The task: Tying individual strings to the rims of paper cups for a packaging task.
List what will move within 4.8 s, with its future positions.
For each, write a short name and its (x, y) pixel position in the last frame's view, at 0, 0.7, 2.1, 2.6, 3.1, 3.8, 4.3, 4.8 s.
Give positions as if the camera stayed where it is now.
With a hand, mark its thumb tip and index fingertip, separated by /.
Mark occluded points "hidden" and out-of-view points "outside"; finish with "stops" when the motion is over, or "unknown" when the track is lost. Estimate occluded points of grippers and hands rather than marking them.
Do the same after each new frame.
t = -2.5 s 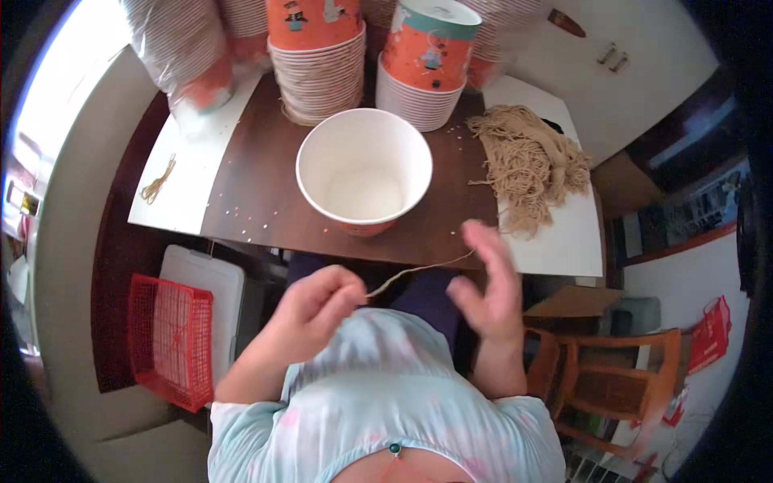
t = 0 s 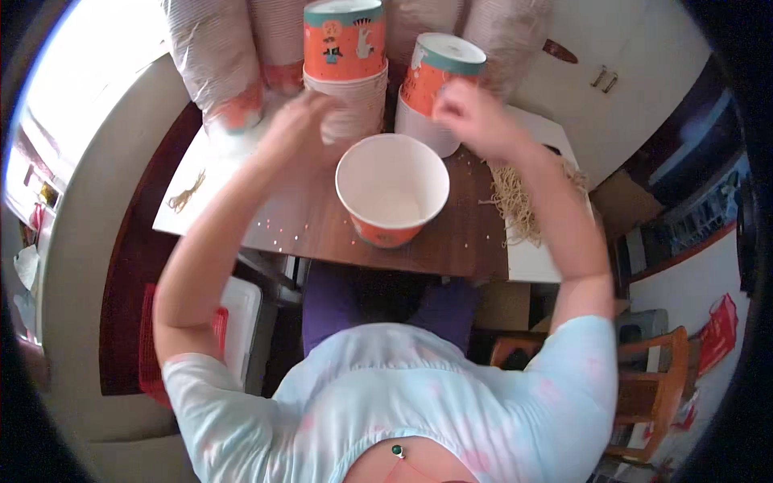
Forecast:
orange paper cup with white interior: (391, 190) (398, 213) (422, 205) (421, 206) (425, 201) (403, 163) (394, 166) (396, 165)
piece of tan twine: (437, 121) (419, 180) (387, 191) (381, 190) (373, 191) (380, 221) (387, 224) (389, 216)
left hand: (343, 141)/(334, 104) (364, 185)/(375, 181) (359, 188)/(367, 191) (361, 190)/(368, 188) (365, 196)/(369, 190) (365, 226)/(369, 230) (383, 239)/(389, 236) (381, 233)/(384, 212)
right hand: (435, 118)/(443, 116) (417, 184)/(422, 181) (393, 191)/(398, 193) (387, 188)/(391, 193) (378, 197)/(383, 194) (409, 222)/(419, 215) (405, 239)/(406, 234) (391, 236)/(392, 230)

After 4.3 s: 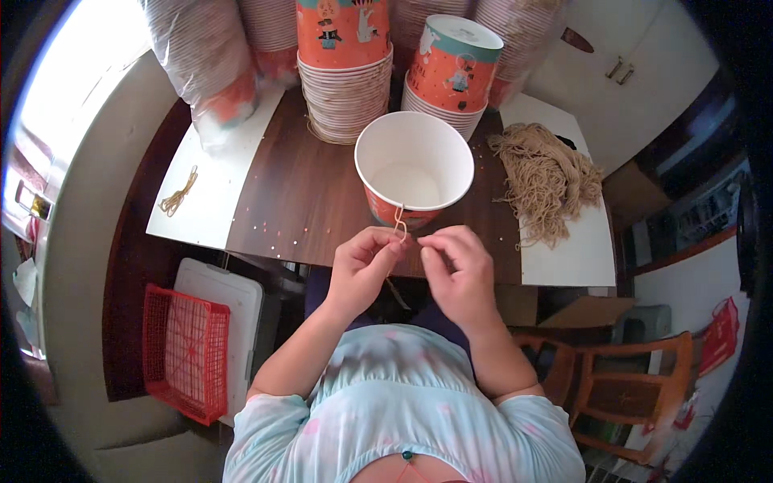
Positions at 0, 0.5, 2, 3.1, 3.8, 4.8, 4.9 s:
orange paper cup with white interior: (413, 168) (414, 166) (370, 166) (353, 167) (358, 168) (346, 170) (347, 170)
piece of tan twine: (401, 229) (404, 219) (380, 236) (371, 228) (376, 227) (366, 225) (366, 225)
left hand: (396, 245)/(403, 242) (394, 238)/(398, 216) (373, 234)/(378, 238) (375, 235)/(365, 224) (375, 238)/(367, 233) (360, 236)/(354, 235) (358, 236)/(352, 233)
right hand: (421, 247)/(422, 242) (405, 243)/(407, 236) (385, 224)/(375, 221) (384, 221)/(374, 221) (385, 221)/(377, 220) (386, 214)/(396, 210) (388, 214)/(397, 210)

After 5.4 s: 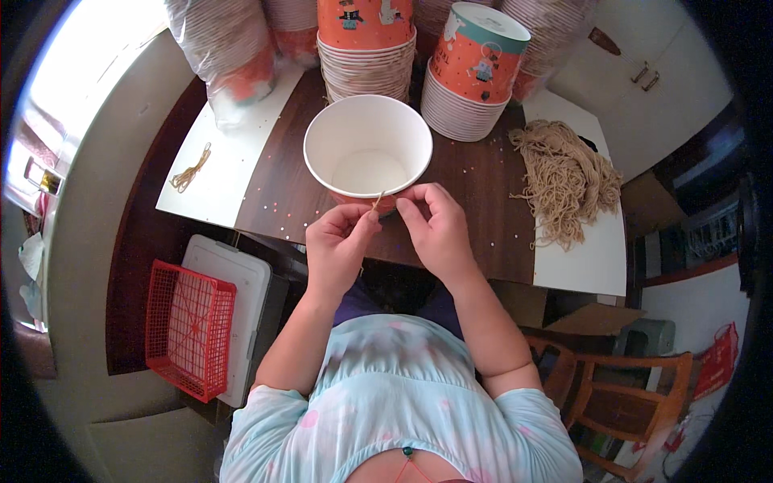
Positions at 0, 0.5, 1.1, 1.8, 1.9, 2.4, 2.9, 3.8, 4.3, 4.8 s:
orange paper cup with white interior: (367, 151) (364, 147) (368, 149) (410, 166) stops
piece of tan twine: (377, 204) (378, 206) (384, 217) (395, 232) (408, 240) (419, 231) (429, 236) (404, 235) (420, 228) (407, 253)
left hand: (373, 214)/(374, 209) (367, 212)/(372, 212) (378, 244)/(383, 248) (348, 255)/(359, 249) (362, 255)/(371, 247) (400, 258)/(405, 253) (407, 263)/(412, 260) (377, 230)/(384, 193) (391, 242)/(400, 209) (373, 245)/(388, 233)
right hand: (398, 202)/(406, 202) (386, 201)/(377, 208) (390, 227)/(394, 209) (454, 213)/(451, 195) (439, 264)/(431, 209) outside outside (435, 235)/(434, 220) (384, 269)/(391, 182) (410, 248)/(405, 232)

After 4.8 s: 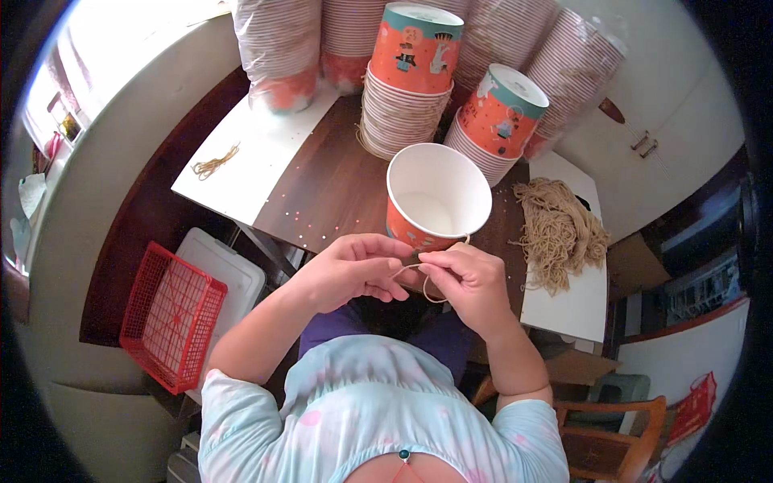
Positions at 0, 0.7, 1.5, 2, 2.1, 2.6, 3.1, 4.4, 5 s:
orange paper cup with white interior: (436, 197) (436, 197) (431, 206) (429, 226) (434, 229) (462, 235) (461, 238) (463, 226) (466, 234)
piece of tan twine: (424, 274) (421, 301) (457, 251) (460, 280) (469, 281) (503, 210) (497, 216) (434, 236) (423, 239)
left hand: (396, 262)/(407, 255) (411, 290)/(417, 249) (406, 164)/(409, 160) (406, 179)/(401, 179) (406, 188)/(398, 183) (404, 217)/(404, 219) (399, 220)/(403, 215) (397, 217)/(399, 221) (405, 235)/(408, 238)
right hand: (427, 270)/(425, 255) (423, 299)/(424, 262) (467, 179)/(467, 178) (456, 192)/(460, 192) (456, 192)/(460, 192) (432, 222)/(434, 222) (418, 219)/(420, 223) (446, 255)/(449, 239) (412, 221)/(417, 207)

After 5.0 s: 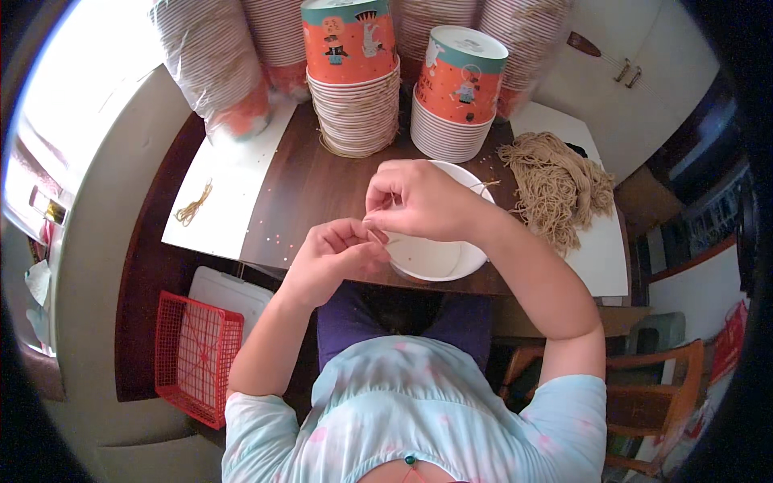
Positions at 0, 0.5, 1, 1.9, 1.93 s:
orange paper cup with white interior: (436, 223) (428, 221) (427, 213) (359, 202) (360, 203)
piece of tan twine: (394, 238) (379, 254) (388, 263) (376, 262) (376, 263)
left hand: (373, 239)/(379, 240) (366, 245)/(365, 241) (375, 277)/(370, 271) (361, 284)/(354, 278) (361, 284)/(353, 278)
right hand: (377, 223)/(379, 206) (386, 251)/(390, 243) (400, 283)/(398, 278) (382, 270)/(372, 274) (382, 271)/(372, 275)

